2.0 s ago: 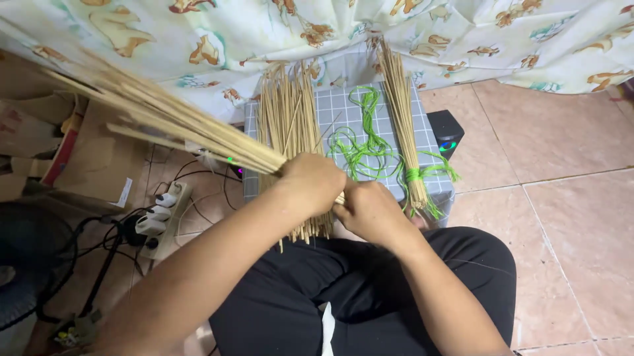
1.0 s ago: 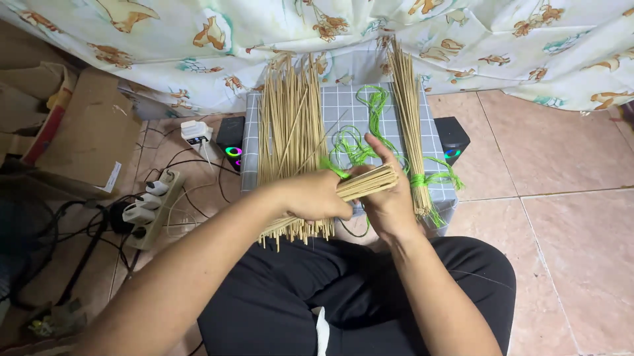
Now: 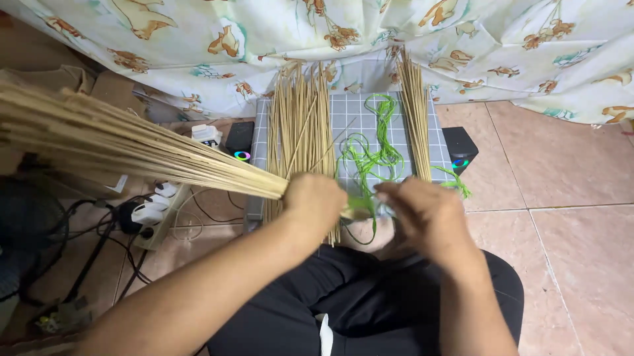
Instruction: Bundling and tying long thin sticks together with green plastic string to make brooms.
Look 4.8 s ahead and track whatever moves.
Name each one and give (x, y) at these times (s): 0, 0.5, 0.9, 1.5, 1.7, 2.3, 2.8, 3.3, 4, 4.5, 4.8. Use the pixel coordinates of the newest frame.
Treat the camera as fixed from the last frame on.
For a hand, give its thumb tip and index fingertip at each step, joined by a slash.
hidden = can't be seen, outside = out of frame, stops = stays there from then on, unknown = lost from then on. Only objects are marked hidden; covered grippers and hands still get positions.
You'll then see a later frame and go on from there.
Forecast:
bundle of thin tan sticks: (178, 158) (169, 180) (220, 200) (241, 214) (193, 190) (193, 190) (193, 200) (183, 199) (200, 198) (270, 308) (289, 306)
green plastic string: (363, 205) (351, 176) (377, 215) (365, 203) (346, 205) (359, 223) (367, 233) (339, 197) (360, 244) (376, 247) (363, 220)
left hand: (316, 196)/(314, 200) (318, 173)/(312, 177) (342, 209)/(343, 221) (336, 210)/(334, 216) (316, 199)/(314, 208) (324, 207)/(325, 218) (328, 213)/(328, 222) (308, 184)/(305, 190) (331, 233)/(327, 233) (370, 268)/(351, 267) (372, 236)/(367, 224)
right hand: (383, 196)/(377, 194) (367, 224)/(366, 220) (367, 217)/(365, 221) (361, 220)/(371, 232) (366, 227)/(364, 230) (363, 210)/(362, 212) (369, 211)/(368, 215) (372, 240)/(375, 240) (371, 213)/(374, 227) (386, 222)/(382, 225) (395, 224)/(401, 225)

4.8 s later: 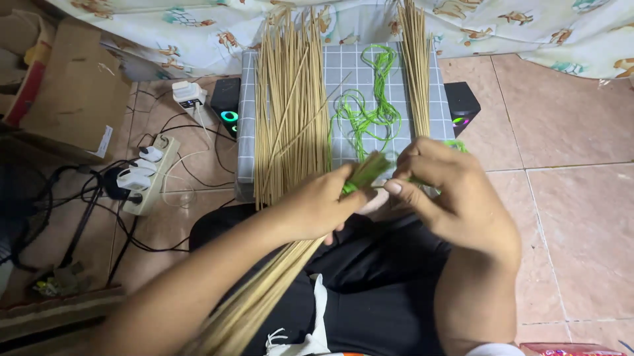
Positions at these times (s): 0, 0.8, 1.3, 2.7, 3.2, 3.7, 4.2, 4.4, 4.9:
bundle of thin tan sticks: (280, 269) (320, 234) (320, 237) (306, 231) (313, 235) (315, 241) (308, 239) stops
green plastic string: (357, 183) (353, 147) (351, 152) (333, 149) (348, 153) (360, 145) (339, 149) (334, 148) (337, 143)
left hand: (365, 199)/(361, 188) (346, 134)/(354, 148) (332, 139)/(343, 148) (317, 135)/(326, 150) (340, 153)/(355, 144) (345, 150)/(353, 141) (333, 155)/(344, 157) (325, 150)/(336, 151) (338, 147)/(343, 150)
right hand: (390, 186)/(397, 187) (366, 142)/(364, 161) (381, 133)/(372, 149) (338, 163)/(323, 159) (345, 150)/(335, 146) (358, 125)/(359, 143) (351, 147)/(393, 109) (359, 150)/(416, 102) (338, 148)/(344, 155)

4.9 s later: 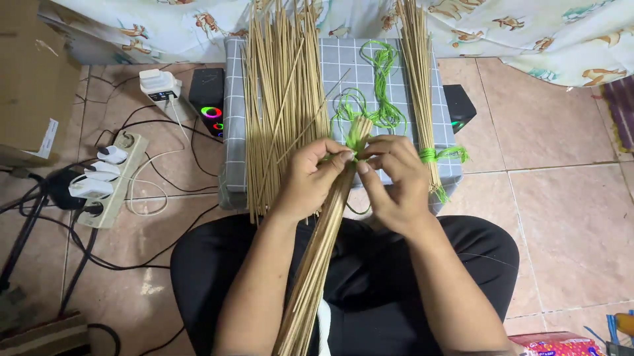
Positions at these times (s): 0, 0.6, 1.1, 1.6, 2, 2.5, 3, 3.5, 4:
bundle of thin tan sticks: (317, 255) (317, 251) (322, 255) (469, 57) (496, 93) (418, 92) (421, 88) (427, 91) (427, 91)
green plastic string: (355, 152) (354, 158) (380, 168) (531, 172) (521, 194) (460, 187) (477, 187) (501, 187) (501, 187)
left hand: (350, 154)/(354, 157) (323, 137)/(326, 149) (332, 141)/(338, 146) (217, 161)/(214, 152) (210, 162)/(203, 152) (217, 156)/(214, 149) (255, 156)/(246, 148) (282, 134)/(271, 132) (271, 125)/(265, 124)
right hand: (356, 159)/(361, 166) (385, 166)/(388, 183) (358, 185)/(356, 185) (497, 166)/(508, 163) (498, 151)/(518, 130) (416, 128)/(442, 118) (413, 133)/(444, 104) (387, 142)/(412, 111) (389, 144)/(412, 113)

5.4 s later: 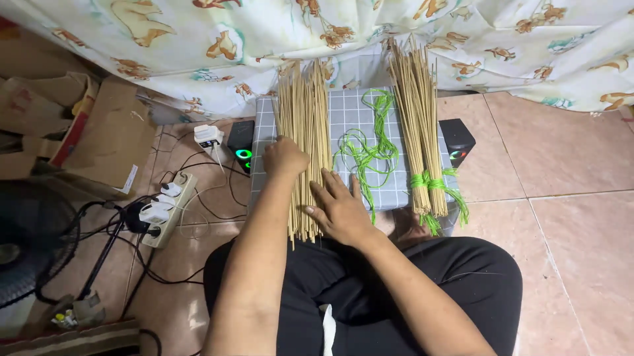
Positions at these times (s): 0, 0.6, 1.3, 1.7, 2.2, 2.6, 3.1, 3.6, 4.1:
bundle of thin tan sticks: (292, 148) (297, 148) (288, 146) (292, 148) (282, 154) (291, 136) (275, 100) (290, 99) (414, 87)
left hand: (301, 152)/(280, 145) (294, 155)/(289, 151) (293, 148)/(287, 151) (298, 154)/(287, 151) (297, 143)/(292, 148) (312, 156)/(310, 161) (291, 139)/(283, 137) (290, 143)/(283, 138) (344, 184)/(335, 167)
right hand: (304, 207)/(312, 183) (306, 205)/(312, 180) (306, 205)/(313, 181) (306, 205)/(313, 181) (307, 204)/(313, 181) (306, 205)/(310, 183) (304, 208)/(309, 182) (312, 191)/(319, 155) (329, 122)/(333, 112)

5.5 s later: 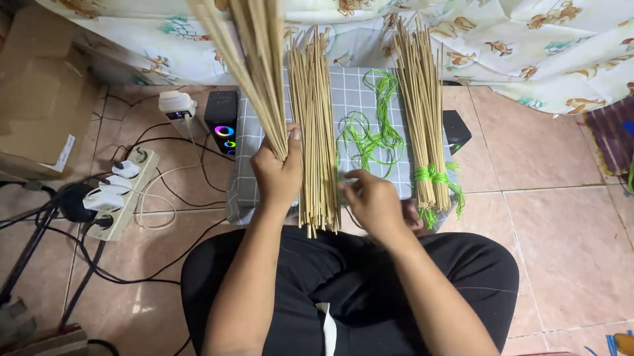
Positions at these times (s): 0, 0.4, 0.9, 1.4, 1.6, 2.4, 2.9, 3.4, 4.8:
bundle of thin tan sticks: (261, 84) (256, 88) (245, 92) (248, 90) (247, 78) (272, 52) (259, 64) (236, 47) (230, 52)
a few thin tan sticks: (335, 138) (334, 137) (348, 127) (310, 118) hidden hidden hidden hidden hidden
left hand: (296, 133)/(297, 129) (296, 138)/(297, 133) (294, 143)/(295, 139) (307, 135)/(320, 138) (322, 138)/(324, 139) (358, 141)/(357, 171) (359, 146)/(352, 139) (351, 144)/(354, 133) (286, 120)/(288, 136)
right hand: (343, 189)/(345, 178) (340, 182)/(339, 160) (367, 173)/(361, 153) (362, 184)/(353, 168) (339, 189)/(337, 174) (335, 209)/(337, 185) (330, 211)/(326, 199) (331, 201)/(333, 180) (396, 159)/(389, 157)

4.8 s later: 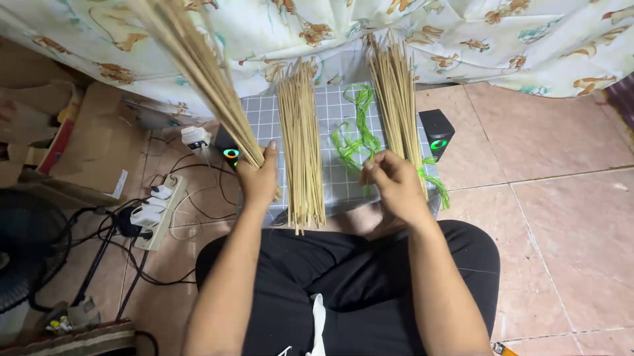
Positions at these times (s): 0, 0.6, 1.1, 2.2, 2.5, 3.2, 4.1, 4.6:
bundle of thin tan sticks: (220, 99) (279, 112) (132, 121) (203, 103) (225, 107) (255, 129) (271, 162) (204, 222)
green plastic string: (355, 156) (348, 171) (331, 149) (454, 174) (425, 211) (392, 169) (434, 212) (431, 216)
left hand: (271, 146)/(274, 159) (314, 142)/(319, 160) (205, 134)/(220, 138) (256, 128)/(266, 134) (278, 143)/(286, 148) (301, 159)/(315, 172) (329, 211)/(312, 170) (306, 229)/(307, 224)
right hand: (366, 168)/(362, 167) (360, 185)/(353, 184) (391, 156)/(393, 157) unknown

